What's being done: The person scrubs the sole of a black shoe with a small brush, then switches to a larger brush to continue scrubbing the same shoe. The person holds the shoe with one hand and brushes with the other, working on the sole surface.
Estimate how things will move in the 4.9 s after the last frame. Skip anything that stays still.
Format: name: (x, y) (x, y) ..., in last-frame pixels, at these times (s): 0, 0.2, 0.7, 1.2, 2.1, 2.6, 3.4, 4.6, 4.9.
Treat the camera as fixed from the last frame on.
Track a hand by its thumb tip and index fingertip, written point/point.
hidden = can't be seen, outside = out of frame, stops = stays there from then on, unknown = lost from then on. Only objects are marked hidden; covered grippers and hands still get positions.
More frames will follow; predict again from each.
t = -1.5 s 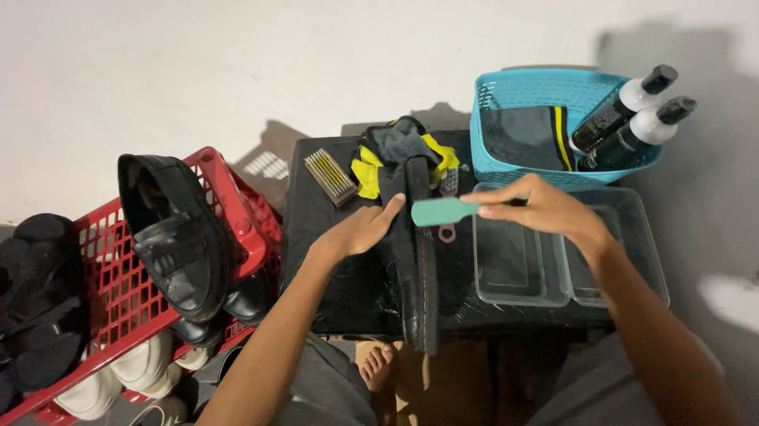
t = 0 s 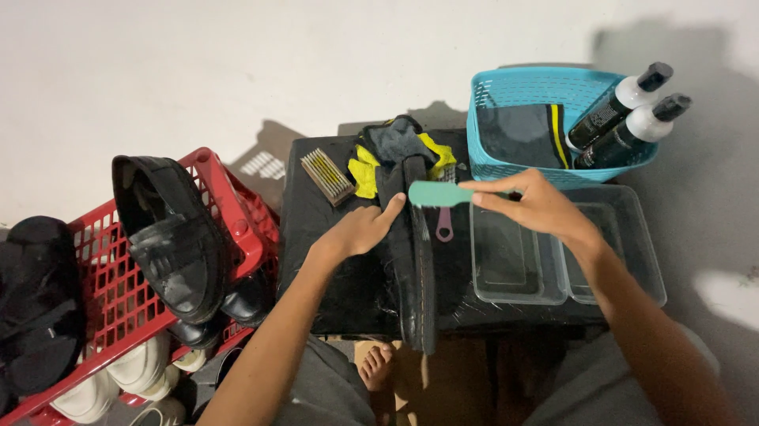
mint green scrub brush: (458, 194) (459, 219) (456, 219) (454, 199) (458, 193) (457, 203) (454, 214) stops
right hand: (480, 202)/(464, 189) (477, 222)/(459, 211) (476, 222)/(459, 210) (481, 226)/(462, 206) (480, 204)/(465, 185) (474, 212)/(456, 192) (474, 220)/(454, 199) stops

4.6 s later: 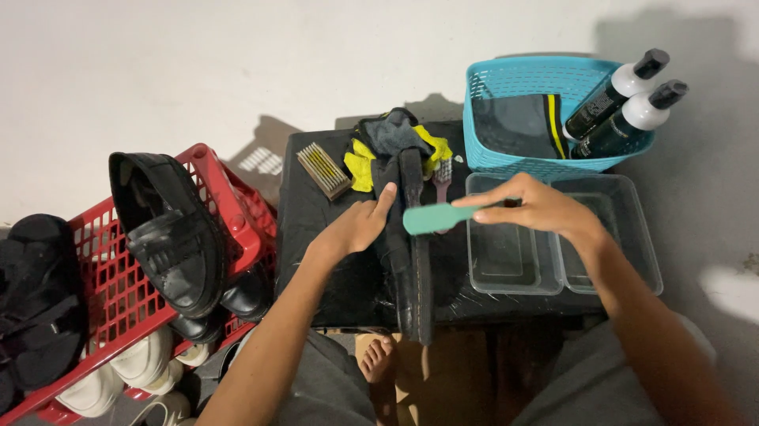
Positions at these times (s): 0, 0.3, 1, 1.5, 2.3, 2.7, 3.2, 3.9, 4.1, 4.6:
mint green scrub brush: (454, 213) (453, 215) (456, 189) (457, 211) (454, 186) (451, 195) (454, 199) (449, 170) (445, 192) (441, 195)
right hand: (474, 220)/(455, 203) (474, 218)/(454, 202) (478, 200)/(464, 184) (482, 215)/(465, 199) (470, 194)/(456, 179) (472, 201)/(459, 185) (475, 205)/(460, 190) (469, 181)/(457, 166) (462, 197)/(449, 181) (458, 199)/(445, 185)

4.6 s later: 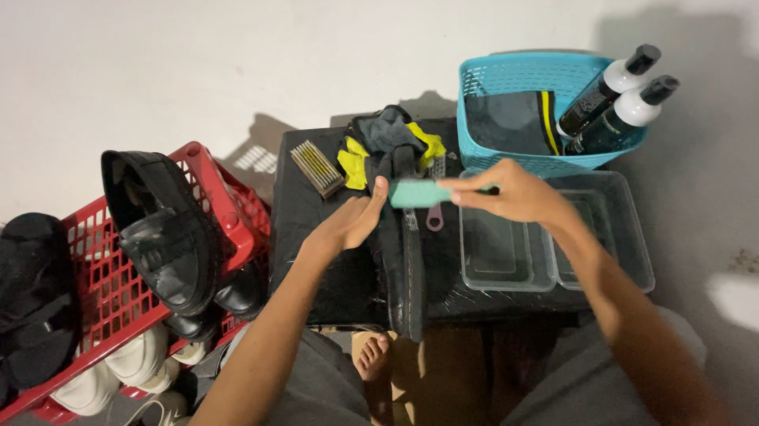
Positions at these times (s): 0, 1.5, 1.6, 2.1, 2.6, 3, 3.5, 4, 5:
left hand: (380, 178)/(379, 233) (384, 184)/(372, 183) (386, 183)/(371, 180) (392, 177)/(382, 184) (394, 179)/(388, 182) (375, 178)/(382, 192) (375, 199)/(385, 196) (376, 188)/(380, 195) (377, 190)/(375, 191)

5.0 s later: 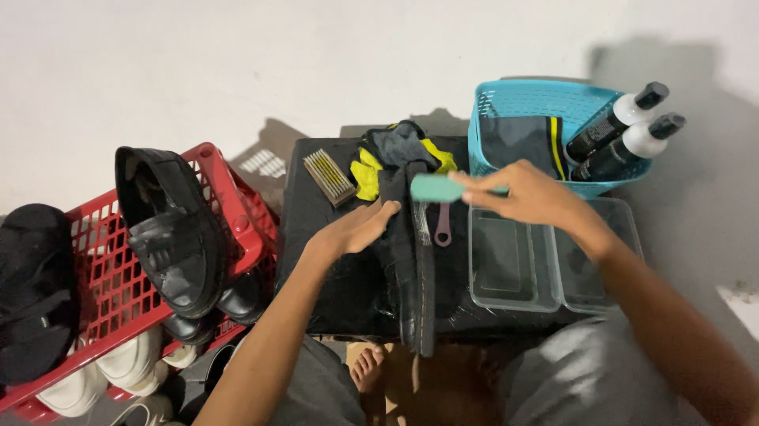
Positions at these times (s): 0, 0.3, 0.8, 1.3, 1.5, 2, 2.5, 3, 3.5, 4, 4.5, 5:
mint green scrub brush: (457, 189) (454, 190) (454, 203) (447, 215) (455, 187) (454, 221) (447, 195) (450, 214) (455, 182) (457, 184) (455, 197) (455, 187)
left hand: (393, 197)/(387, 198) (394, 200)/(390, 203) (397, 187)/(392, 205) (395, 185)/(390, 219) stops
right hand: (467, 197)/(455, 186) (463, 199)/(451, 186) (466, 208)/(453, 197) (459, 221)/(443, 207) (468, 197)/(455, 180) (467, 227)/(449, 213) (456, 205)/(443, 190) (463, 219)/(448, 206) (465, 193)/(451, 175) (466, 193)/(458, 178) (467, 202)/(454, 187) (462, 196)/(451, 180)

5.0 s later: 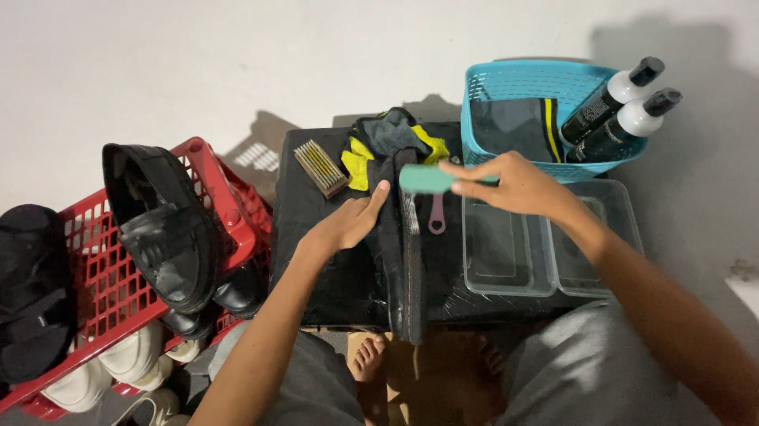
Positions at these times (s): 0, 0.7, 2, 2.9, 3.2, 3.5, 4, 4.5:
mint green scrub brush: (447, 179) (449, 177) (448, 167) (458, 169) (454, 171) (454, 170) (458, 184) (456, 191)
left hand: (383, 184)/(384, 215) (387, 194)/(381, 192) (392, 216)/(379, 183) (396, 231)/(386, 193) (390, 223)/(384, 191) (390, 222)/(389, 189) (389, 223)/(392, 191) (381, 214)/(385, 187)
right hand: (454, 187)/(443, 171) (455, 185)/(443, 169) (462, 172)/(442, 153) (471, 181)/(467, 159) (464, 176)/(463, 160) (472, 163)/(453, 161) (461, 183)/(454, 172) (455, 186)/(448, 177)

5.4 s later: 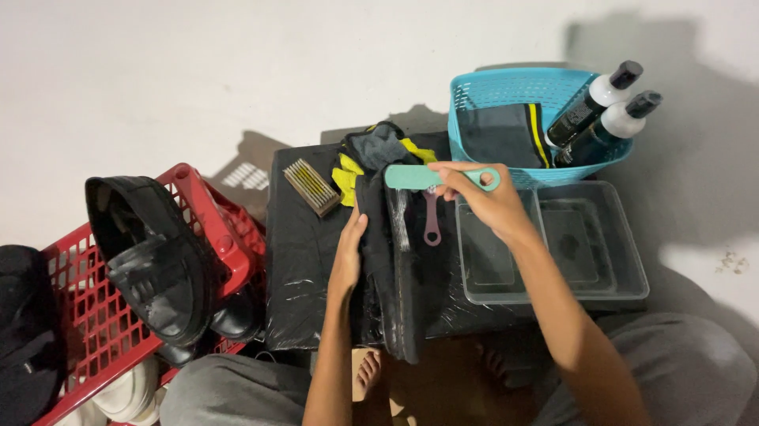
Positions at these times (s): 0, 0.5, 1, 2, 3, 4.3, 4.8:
mint green scrub brush: (439, 178) (445, 178) (436, 195) (438, 191) (432, 198) (442, 197) (442, 187)
left hand: (365, 208)/(360, 186) (374, 207)/(372, 184) (373, 203)/(372, 184) (372, 208)/(373, 189) (387, 218)/(379, 209) (385, 218)/(378, 212) (396, 212)/(394, 205)
right hand: (443, 178)/(434, 166) (449, 176)/(440, 165) (437, 188)/(427, 180) (440, 185)/(432, 179) (431, 199)/(419, 189) (441, 201)/(433, 186) (441, 195)/(434, 178)

